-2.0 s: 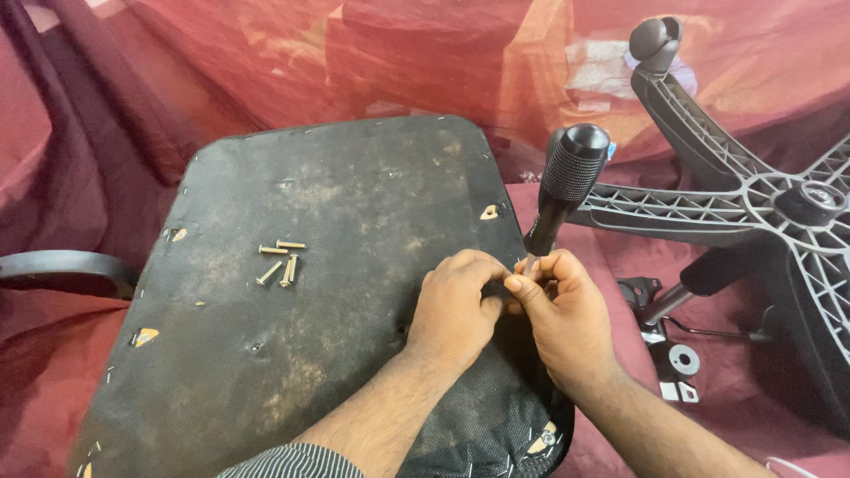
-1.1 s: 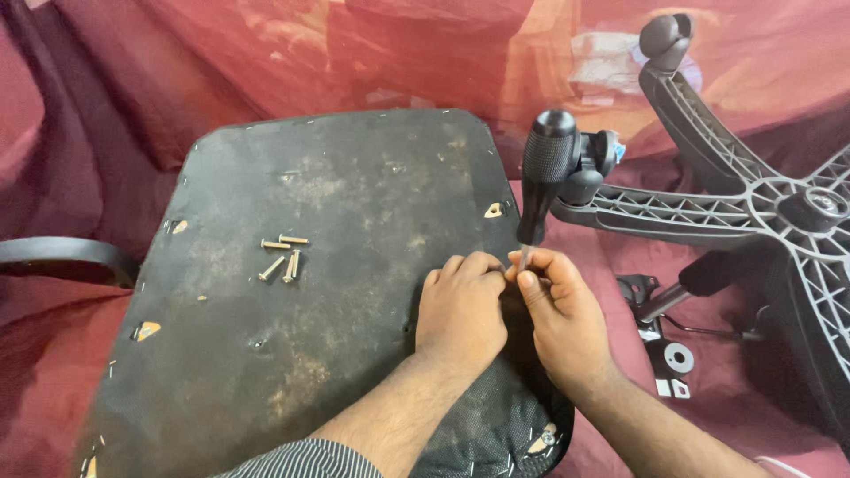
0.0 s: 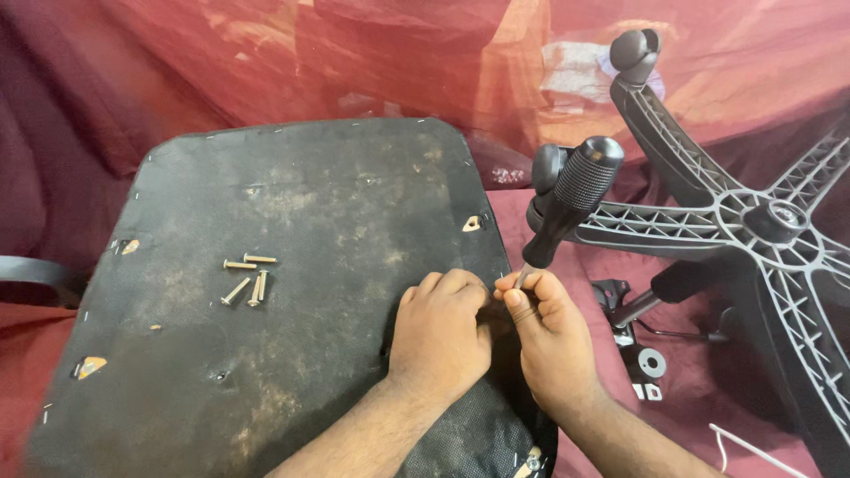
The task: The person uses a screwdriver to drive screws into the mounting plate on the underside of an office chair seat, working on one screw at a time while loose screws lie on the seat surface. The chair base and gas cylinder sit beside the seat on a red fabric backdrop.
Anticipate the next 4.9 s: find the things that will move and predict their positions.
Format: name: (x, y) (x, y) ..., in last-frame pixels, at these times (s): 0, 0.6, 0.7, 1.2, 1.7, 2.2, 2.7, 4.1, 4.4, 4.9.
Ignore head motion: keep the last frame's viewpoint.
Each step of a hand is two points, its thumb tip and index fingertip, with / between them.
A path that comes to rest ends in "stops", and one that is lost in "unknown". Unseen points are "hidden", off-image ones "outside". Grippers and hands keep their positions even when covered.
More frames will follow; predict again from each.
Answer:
black-handled screwdriver: (562, 219) (564, 223) (566, 225) (554, 225) (542, 220) (563, 230) (568, 225) (538, 249) (540, 231) (560, 235)
right hand: (508, 293)/(505, 291) (506, 295)/(505, 291) (506, 295)/(508, 288) (499, 295)/(507, 292) (506, 299)/(494, 290) (498, 300)/(512, 294) (498, 299)/(493, 284) (487, 307)/(484, 299) (502, 301)/(488, 291) (499, 301)/(503, 294)

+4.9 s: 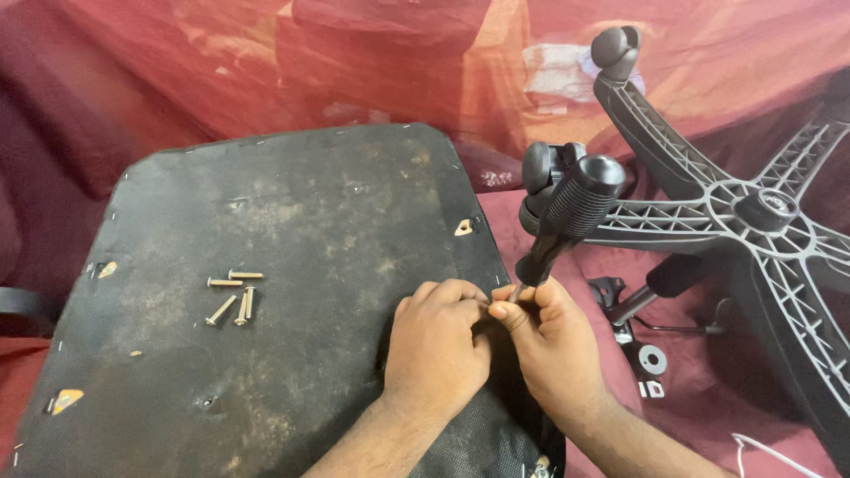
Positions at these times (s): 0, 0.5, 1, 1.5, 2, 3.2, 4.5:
black-handled screwdriver: (556, 238) (539, 239) (554, 224) (557, 226) (563, 218) (529, 214) (554, 224)
left hand: (481, 329)/(486, 318) (479, 331)/(485, 315) (491, 326)/(485, 311) (482, 324)/(485, 309) (472, 319)/(476, 308) (471, 314)/(487, 312) (487, 320)/(483, 306)
right hand: (497, 308)/(502, 301) (490, 309)/(494, 301) (509, 301)/(501, 296) (495, 302)/(514, 296) (508, 297)/(507, 281) (498, 299)/(507, 286) (502, 298)/(512, 288)

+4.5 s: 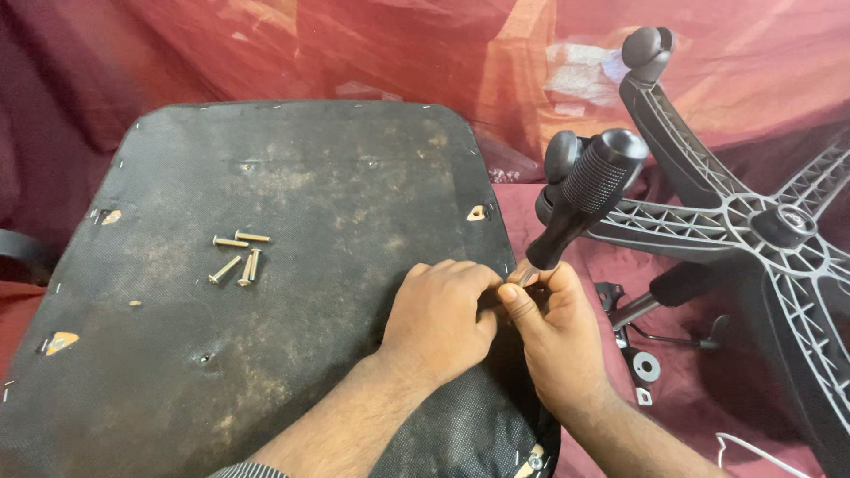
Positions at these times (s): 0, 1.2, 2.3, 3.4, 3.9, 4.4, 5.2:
black-handled screwdriver: (568, 220) (574, 211) (584, 215) (575, 222) (537, 208) (571, 214) (577, 227)
left hand: (491, 310)/(489, 295) (499, 313)/(492, 302) (489, 312)/(488, 305) (491, 306)/(494, 295) (478, 299)/(489, 295) stops
right hand: (508, 289)/(519, 281) (521, 285)/(513, 281) (515, 291)/(507, 267) (509, 291)/(520, 280) (508, 293)/(512, 277) (523, 285)/(509, 276) (526, 289)/(509, 271)

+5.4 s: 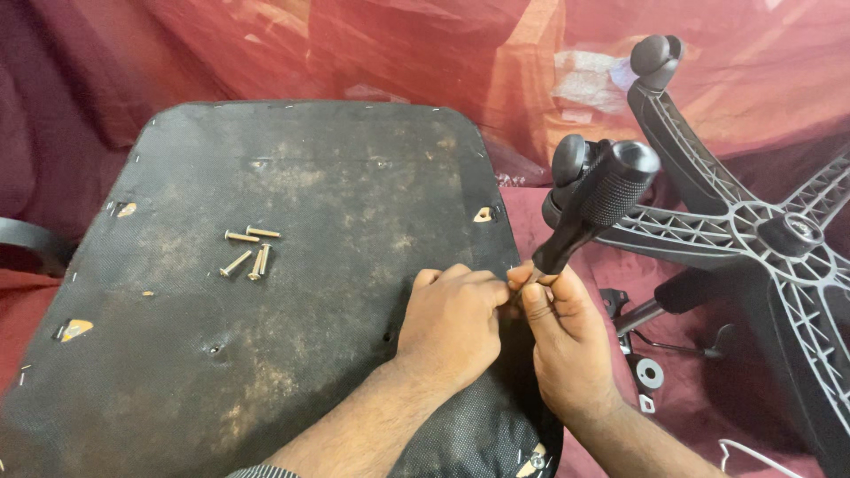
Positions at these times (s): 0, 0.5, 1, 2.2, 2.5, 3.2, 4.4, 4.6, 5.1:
right hand: (529, 286)/(516, 274) (515, 293)/(522, 278) (529, 288)/(529, 273) (522, 294)/(527, 283) (517, 292)/(526, 278) (517, 295)/(529, 288) (521, 293)/(513, 274) (529, 290)/(510, 276) (515, 297)/(524, 281)

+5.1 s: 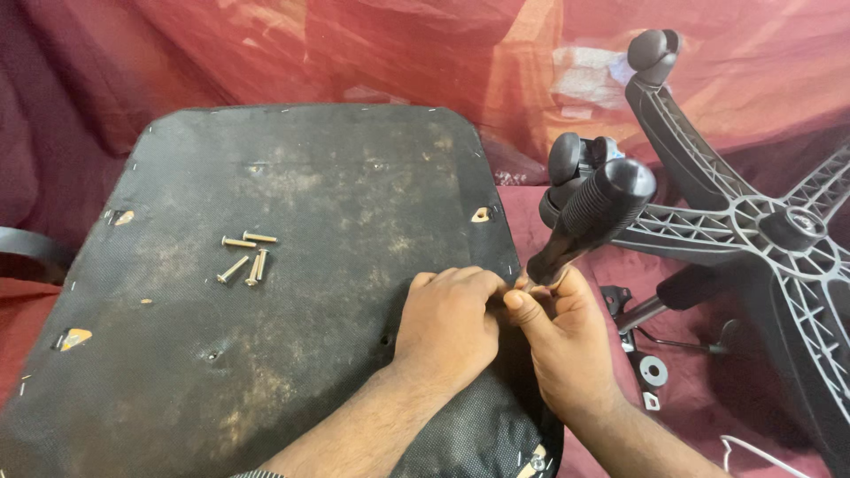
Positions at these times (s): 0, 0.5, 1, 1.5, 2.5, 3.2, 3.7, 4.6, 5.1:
black-handled screwdriver: (571, 236) (577, 227) (573, 233) (574, 229) (577, 225) (566, 223) (570, 220) (570, 218) (563, 230)

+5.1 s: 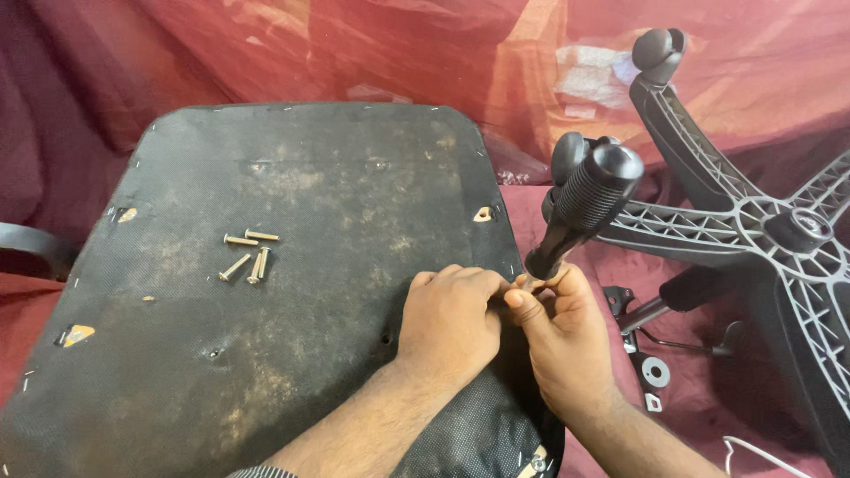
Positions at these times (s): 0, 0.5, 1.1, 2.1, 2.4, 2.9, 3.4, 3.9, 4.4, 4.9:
black-handled screwdriver: (566, 230) (587, 224) (573, 217) (586, 222) (579, 229) (588, 223) (596, 218) (590, 227) (579, 229) (579, 229)
left hand: (491, 307)/(498, 300) (499, 308)/(507, 299) (488, 304)/(502, 306) (507, 314)/(501, 296) (490, 308)/(498, 303) (502, 306)/(508, 290) (495, 305)/(496, 301) (498, 306)/(503, 297) (494, 311)/(501, 303) (490, 309)/(503, 306)
right hand: (511, 293)/(525, 281) (528, 290)/(521, 275) (524, 293)/(515, 273) (529, 290)/(519, 276) (512, 291)/(526, 283) (524, 290)/(526, 277) (528, 285)/(527, 272) (524, 291)/(531, 281) (512, 292)/(529, 286) (520, 294)/(529, 280)

